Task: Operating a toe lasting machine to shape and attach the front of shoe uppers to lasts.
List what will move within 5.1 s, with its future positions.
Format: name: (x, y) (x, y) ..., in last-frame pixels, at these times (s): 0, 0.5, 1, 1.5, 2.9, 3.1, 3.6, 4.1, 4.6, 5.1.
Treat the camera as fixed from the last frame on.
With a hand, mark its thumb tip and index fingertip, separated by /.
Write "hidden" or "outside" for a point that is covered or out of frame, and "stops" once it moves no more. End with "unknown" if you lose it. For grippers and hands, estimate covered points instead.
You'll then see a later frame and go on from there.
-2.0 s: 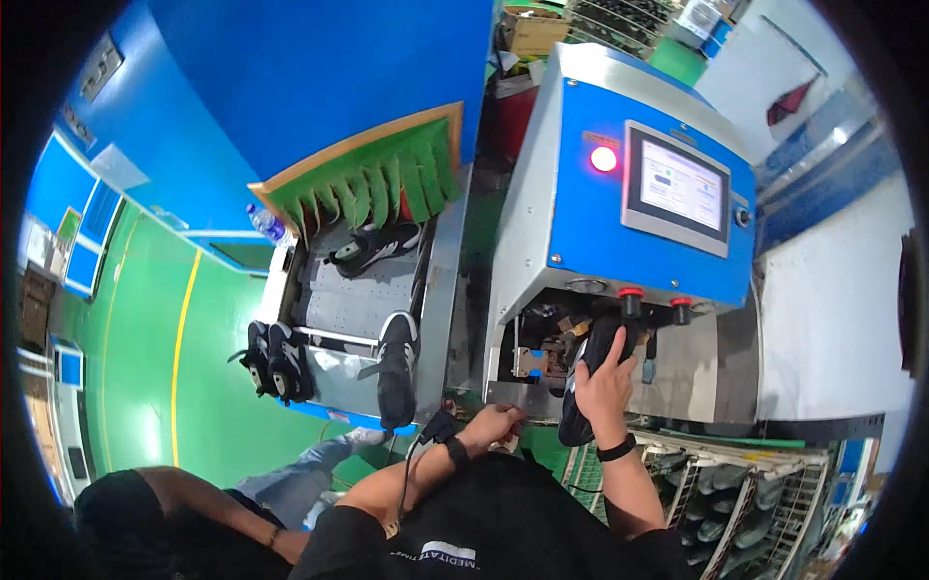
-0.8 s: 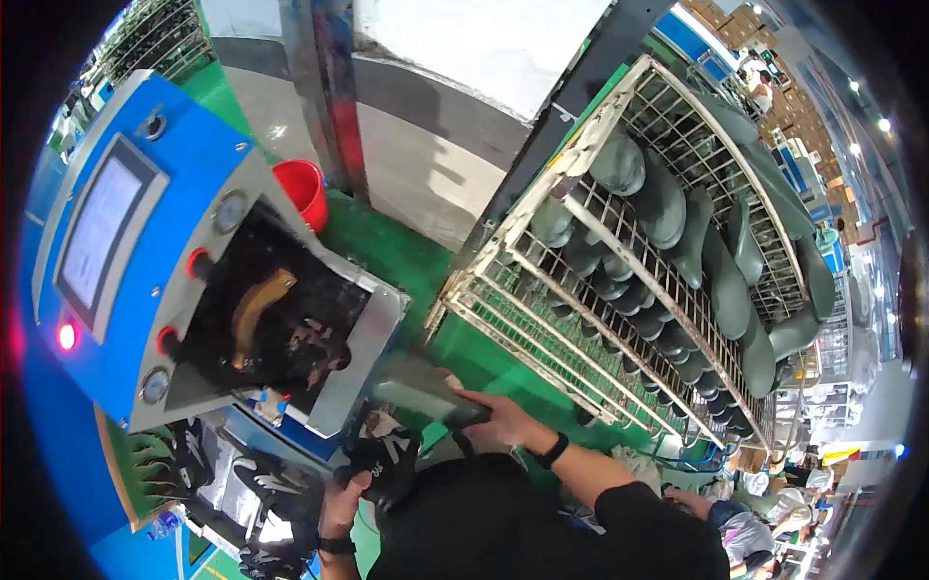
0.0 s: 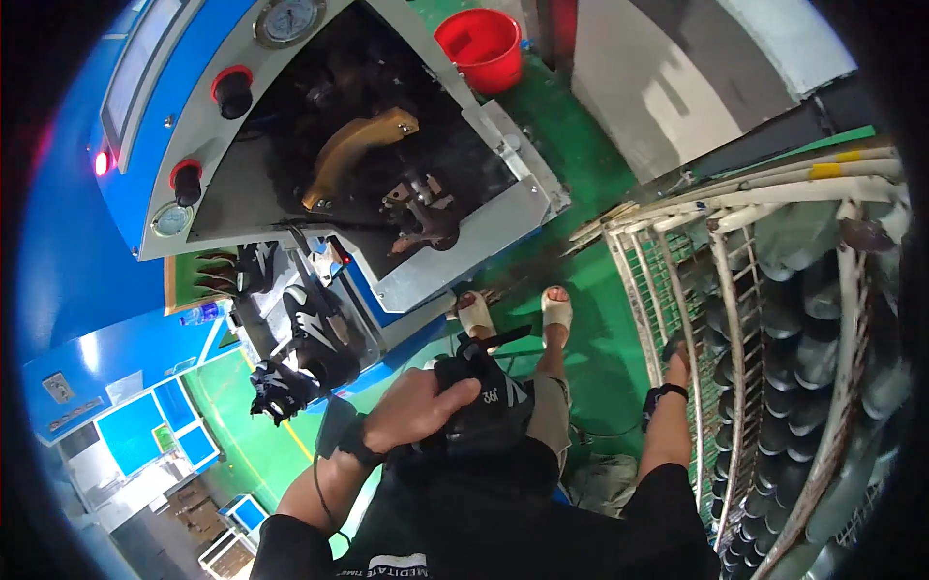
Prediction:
black sneaker with white logo: (482, 399) (461, 384) (434, 368) (356, 380) (344, 319) (343, 318) (339, 319) (344, 318) (329, 326) (316, 322)
green shoe last: (678, 352) (619, 397) (847, 470) hidden hidden hidden hidden hidden hidden hidden
left hand: (474, 388)/(446, 401) (443, 387)/(444, 357) (412, 373)/(422, 351) (346, 400)/(354, 391) (373, 373)/(360, 360) (372, 374)/(359, 361) (368, 374)/(355, 365) (370, 377)/(356, 365) (329, 382)/(329, 366) (328, 369)/(327, 362)
right hand: (675, 342)/(681, 353) (622, 420)/(634, 409) (766, 566)/(802, 522) unknown

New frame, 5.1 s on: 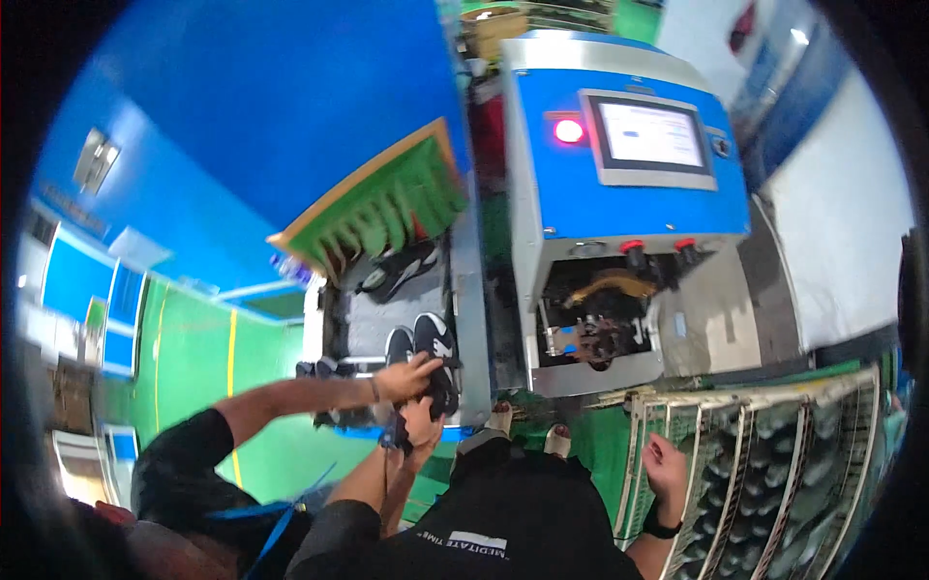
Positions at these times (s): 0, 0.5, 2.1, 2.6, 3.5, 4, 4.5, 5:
black sneaker with white logo: (398, 270) (398, 270) hidden hidden hidden hidden hidden (411, 375)
left hand: (422, 407)/(423, 400) (418, 392)/(399, 392) (565, 346)/(566, 332) (539, 348)/(540, 332) (545, 349)/(546, 329) (455, 352)/(449, 331) (400, 351)/(387, 336) (395, 369)/(385, 358)
right hand: (645, 452)/(650, 440) (634, 431)/(639, 413) (669, 558)/(664, 558) (679, 515)/(676, 512) (679, 396)/(678, 388) (745, 431)/(729, 433) (772, 464)/(759, 466) (782, 435)/(766, 436)

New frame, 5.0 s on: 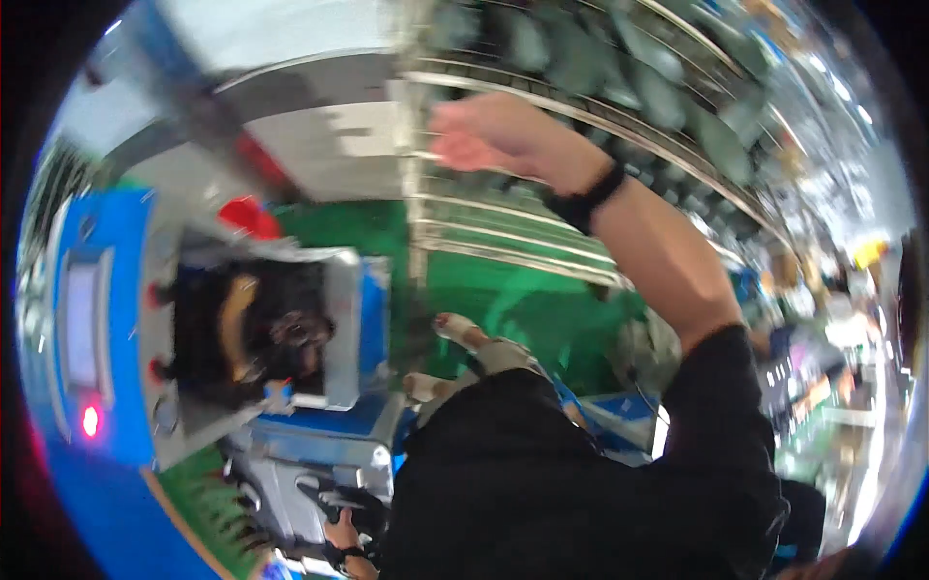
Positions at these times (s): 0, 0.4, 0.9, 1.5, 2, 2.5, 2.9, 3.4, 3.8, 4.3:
black sneaker with white logo: (345, 503) (324, 511) (360, 429) (361, 343) (404, 356) (361, 301) (333, 290) (311, 295) (307, 306) (296, 296)
green shoe last: hidden hidden hidden (290, 379) (298, 358) (306, 338) hidden hidden hidden hidden
left hand: (345, 510)/(338, 513) (312, 551)/(317, 531) (313, 477)/(367, 455) (353, 392)/(306, 372) (400, 404)/(395, 404) (376, 405)/(375, 404) (384, 426)/(387, 425) (384, 426)/(387, 424) (386, 425)/(395, 423) (344, 402)/(362, 398)
right hand: (437, 111)/(437, 134) (350, 368)/(334, 349) (383, 466)/(304, 430) (343, 371)/(322, 343) (405, 385)/(349, 330) (335, 313)/(304, 267) (307, 314)/(274, 259) (291, 327)/(245, 283) (285, 333)/(235, 301) (298, 334)/(247, 301)

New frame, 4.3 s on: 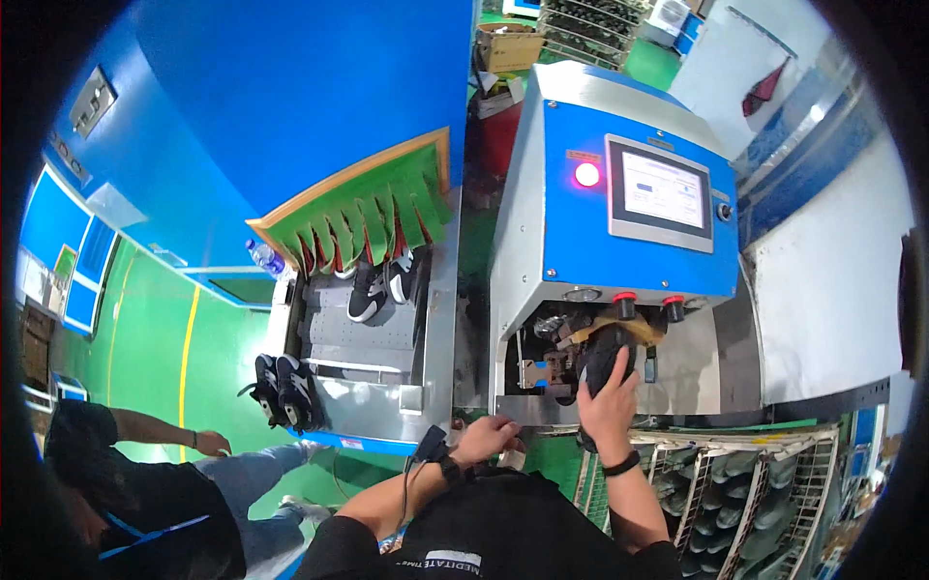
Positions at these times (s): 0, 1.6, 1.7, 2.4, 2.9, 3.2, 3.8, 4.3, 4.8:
black sneaker with white logo: (604, 377) (580, 530) (582, 529) (584, 499) (537, 483) (359, 395) (339, 388) stops
green shoe last: hidden (597, 529) (599, 530) (670, 555) hidden hidden hidden hidden hidden
left hand: (518, 424)/(513, 435) (571, 520)/(565, 510) (571, 518)/(565, 508) (575, 494)/(570, 480) (491, 481)/(491, 464) (359, 432)/(352, 421) (351, 287)/(347, 292) (343, 267)/(348, 275) (315, 283)/(323, 288)
right hand: (585, 390)/(624, 352) (587, 557)/(600, 548) (588, 558)/(600, 549) outside (776, 516)/(776, 516) (743, 470)/(738, 460) (559, 279)/(591, 237) (569, 297)/(604, 258) (551, 277)/(585, 242)

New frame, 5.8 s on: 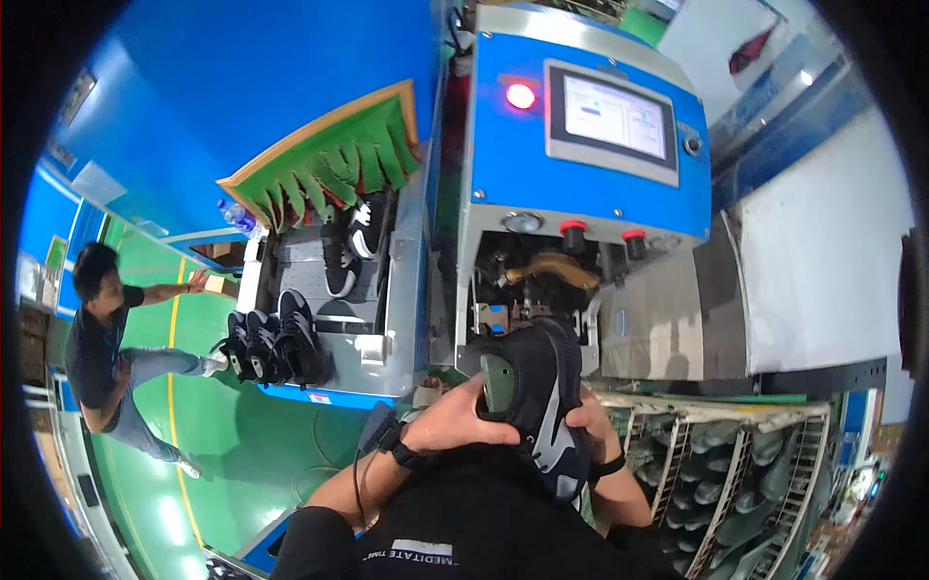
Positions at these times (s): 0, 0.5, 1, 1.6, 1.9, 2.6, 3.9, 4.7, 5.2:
black sneaker with white logo: (543, 403) (568, 435) (583, 372) (557, 337) (560, 334) (491, 460) (380, 409) (341, 354) (341, 354)
green shoe last: (498, 384) (533, 410) hidden hidden hidden (542, 346) (595, 478) hidden hidden
black sneaker with white logo: (340, 258) (340, 258) (340, 258) (340, 258) (340, 258) (340, 258) hidden (339, 236) (304, 228)
green shoe last: hidden hidden hidden hidden hidden hidden hidden (333, 222) (286, 236)
left hand: (516, 442)/(506, 377) (516, 462)/(509, 461) (490, 396)/(492, 408) (493, 355)/(497, 366) (487, 366)/(492, 374) (484, 406)/(493, 423) (319, 435)/(321, 417) (352, 246)/(329, 245) (311, 254)/(289, 248)
right hand: (564, 412)/(537, 378) (590, 426)/(563, 415) (585, 372)/(618, 330) (552, 317)/(585, 271) (551, 324)/(591, 284) (522, 440)/(561, 407) (579, 480)/(580, 484) (484, 211)/(524, 165) (481, 225)/(519, 185)

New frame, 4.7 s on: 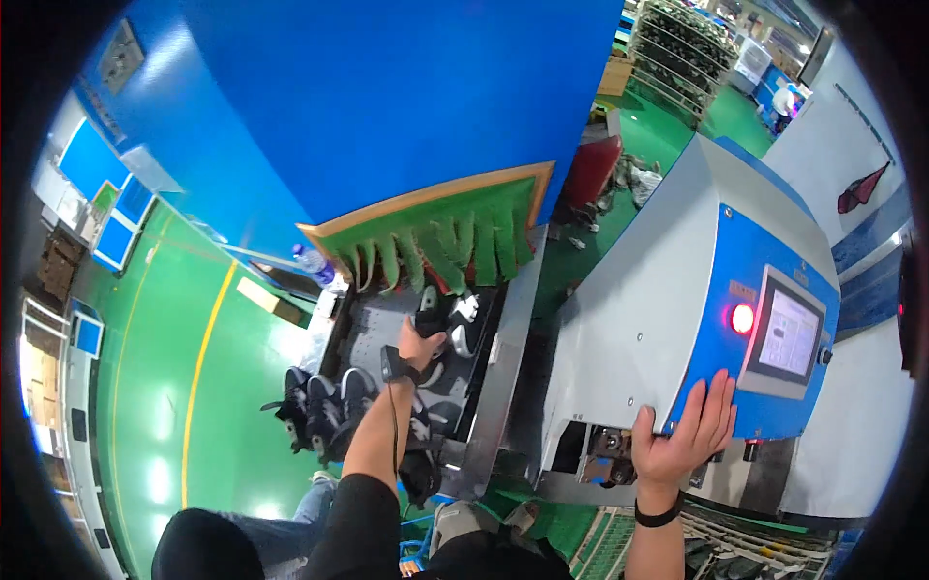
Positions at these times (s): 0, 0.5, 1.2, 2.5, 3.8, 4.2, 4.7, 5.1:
black sneaker with white logo: (431, 316) (403, 316) (595, 520) (642, 474) hidden hidden (593, 530) (524, 570)
green shoe last: (428, 300) (384, 323) hidden hidden hidden hidden (662, 532) (662, 532)
left hand: (446, 335)/(418, 322) (410, 353)/(380, 332) (567, 547)/(555, 530) (551, 510)/(542, 506) (708, 466)/(704, 437) (689, 451)/(686, 432) (568, 471)/(565, 475) (530, 544)/(528, 541)
right hand: (648, 405)/(705, 375) (639, 416)/(693, 393) (590, 554)/(627, 503) (626, 474)/(672, 442) (649, 470)/(666, 456) (650, 505)/(664, 492) (575, 565)/(609, 555) (591, 542)/(615, 517)

